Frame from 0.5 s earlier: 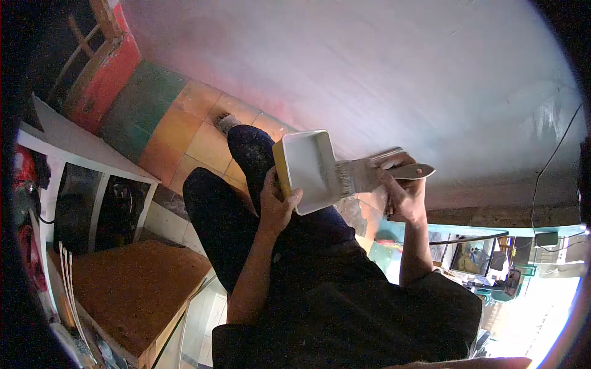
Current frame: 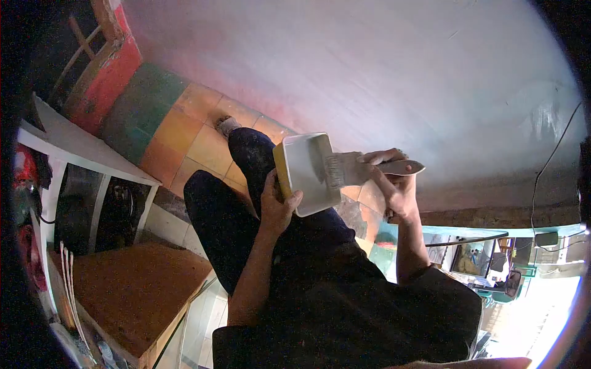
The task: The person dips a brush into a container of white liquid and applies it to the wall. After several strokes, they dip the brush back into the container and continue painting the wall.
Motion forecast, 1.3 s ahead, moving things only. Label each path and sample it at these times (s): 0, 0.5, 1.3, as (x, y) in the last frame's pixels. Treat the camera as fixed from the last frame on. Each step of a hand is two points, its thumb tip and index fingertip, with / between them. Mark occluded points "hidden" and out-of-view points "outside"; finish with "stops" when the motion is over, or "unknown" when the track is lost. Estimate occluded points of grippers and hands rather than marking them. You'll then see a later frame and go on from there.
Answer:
wide paintbrush with wooden handle: (365, 169) (352, 146) (371, 177)
right hand: (373, 170)/(375, 163) (359, 145)/(360, 138) (377, 181)/(378, 171)

